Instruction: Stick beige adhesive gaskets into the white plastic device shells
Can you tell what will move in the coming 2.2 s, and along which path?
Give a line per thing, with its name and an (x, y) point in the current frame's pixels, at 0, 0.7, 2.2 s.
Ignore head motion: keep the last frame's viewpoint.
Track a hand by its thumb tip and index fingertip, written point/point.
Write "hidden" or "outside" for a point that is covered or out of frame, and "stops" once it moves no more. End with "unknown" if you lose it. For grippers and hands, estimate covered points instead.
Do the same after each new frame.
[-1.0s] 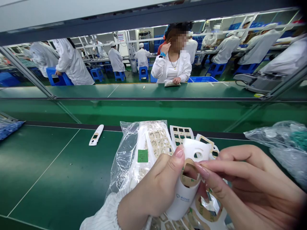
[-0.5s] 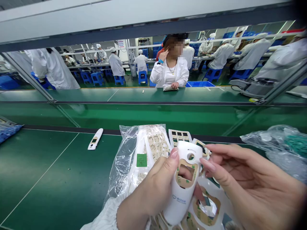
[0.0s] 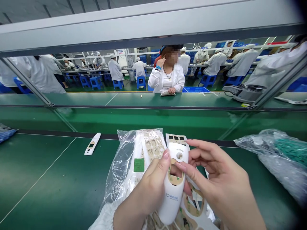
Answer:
white plastic device shell: (174, 183) (172, 180) (207, 162)
sheet of beige adhesive gaskets: (194, 201) (194, 201) (162, 195)
beige adhesive gasket: (176, 173) (172, 169) (208, 162)
left hand: (170, 151)/(189, 187) (162, 147)/(184, 182) (170, 168)/(173, 174)
right hand: (179, 161)/(186, 143) (179, 156)/(174, 146) (204, 163)/(213, 161)

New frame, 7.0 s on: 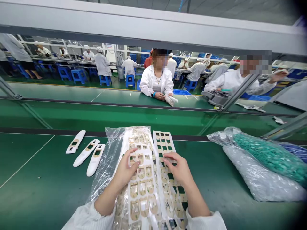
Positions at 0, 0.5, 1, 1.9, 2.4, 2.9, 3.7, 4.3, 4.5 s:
white plastic device shell: hidden hidden hidden hidden hidden outside (198, 204) (200, 210) (194, 222)
white plastic device shell: hidden hidden hidden hidden hidden outside (210, 188) stops
white plastic device shell: hidden hidden hidden hidden hidden outside (216, 186) (219, 188) (219, 188)
sheet of beige adhesive gaskets: (143, 188) (150, 188) (149, 190) (150, 190) (147, 192) (150, 197) outside outside (162, 221)
left hand: (141, 160)/(137, 149) (146, 166)/(142, 152) (148, 166)/(141, 148) (148, 167)/(141, 152) (145, 165)/(139, 152) (145, 171)/(140, 154) (157, 224)/(150, 190) (154, 214)/(154, 200) (155, 216)/(153, 193)
right hand: (165, 159)/(164, 157) (163, 161)/(164, 153) outside outside outside outside (218, 198)/(223, 187) (196, 205)/(197, 212) (196, 224)/(192, 223)

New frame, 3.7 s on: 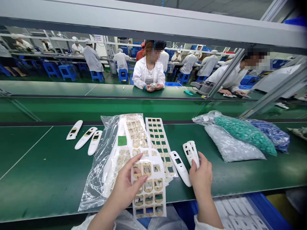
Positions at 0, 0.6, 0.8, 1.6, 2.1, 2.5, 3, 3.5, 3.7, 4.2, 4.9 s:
white plastic device shell: (180, 168) (180, 168) (172, 172) (147, 173) (152, 175) (143, 169) (140, 162) (141, 160) (140, 165) (143, 173) (144, 177)
sheet of beige adhesive gaskets: (149, 183) (146, 176) (148, 168) (151, 173) (151, 166) (153, 174) (154, 177) (147, 169) stops
beige adhesive gasket: hidden hidden hidden hidden hidden hidden hidden (154, 159) (150, 161) (148, 168) (150, 172)
left hand: (145, 174)/(141, 156) (144, 170)/(144, 162) (145, 171)/(143, 157) (148, 173)/(150, 173) (154, 183)/(158, 175) (142, 165)/(147, 164) (140, 148)/(142, 153) (141, 149)/(144, 152) (146, 163)/(149, 154) (148, 178)/(151, 157) (148, 183)/(153, 159)
right hand: (195, 161)/(200, 154) (176, 165)/(178, 171) (174, 172)/(172, 174) (161, 172)/(161, 160) (161, 169)/(160, 163) (160, 160)/(159, 157) (154, 155)/(152, 157) (159, 156)/(159, 155) (155, 157)/(155, 155) (153, 163)/(154, 165) (155, 169)/(155, 166)

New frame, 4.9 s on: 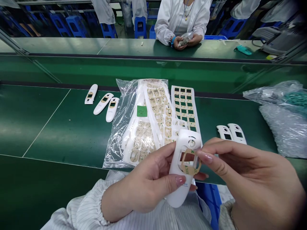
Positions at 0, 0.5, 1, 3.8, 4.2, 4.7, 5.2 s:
white plastic device shell: (183, 169) (184, 169) (185, 170) (192, 177) (194, 177) (193, 178) (194, 180)
beige adhesive gasket: (190, 161) hidden hidden (196, 168) (197, 169) (195, 163) (197, 168)
left hand: (191, 179)/(197, 145) (191, 180)/(197, 146) (192, 182)/(198, 145) (201, 191)/(210, 151) (205, 192)/(211, 153) (201, 184)/(205, 150) (204, 188)/(208, 155)

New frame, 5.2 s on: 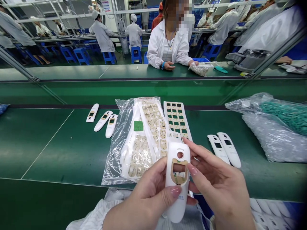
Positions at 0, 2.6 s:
white plastic device shell: (177, 182) (87, 141)
white plastic device shell: (218, 149) (210, 151)
beige adhesive gasket: (179, 172) (87, 137)
left hand: (183, 188)/(187, 160) (85, 138)/(79, 134)
right hand: (188, 164)/(185, 141) (206, 155)/(217, 154)

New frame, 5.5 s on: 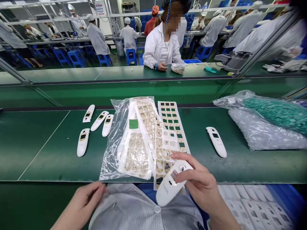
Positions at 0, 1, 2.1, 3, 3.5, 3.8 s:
white plastic device shell: (173, 183) (162, 147) stops
sheet of beige adhesive gaskets: (166, 158) (172, 163) stops
left hand: (119, 188)/(122, 183) (168, 154)/(166, 150) (167, 153)/(166, 148) stops
right hand: (180, 176)/(177, 184) (174, 154)/(175, 150) (174, 152)/(174, 148) (176, 152)/(172, 150) (176, 154)/(174, 152) (177, 157)/(174, 151)

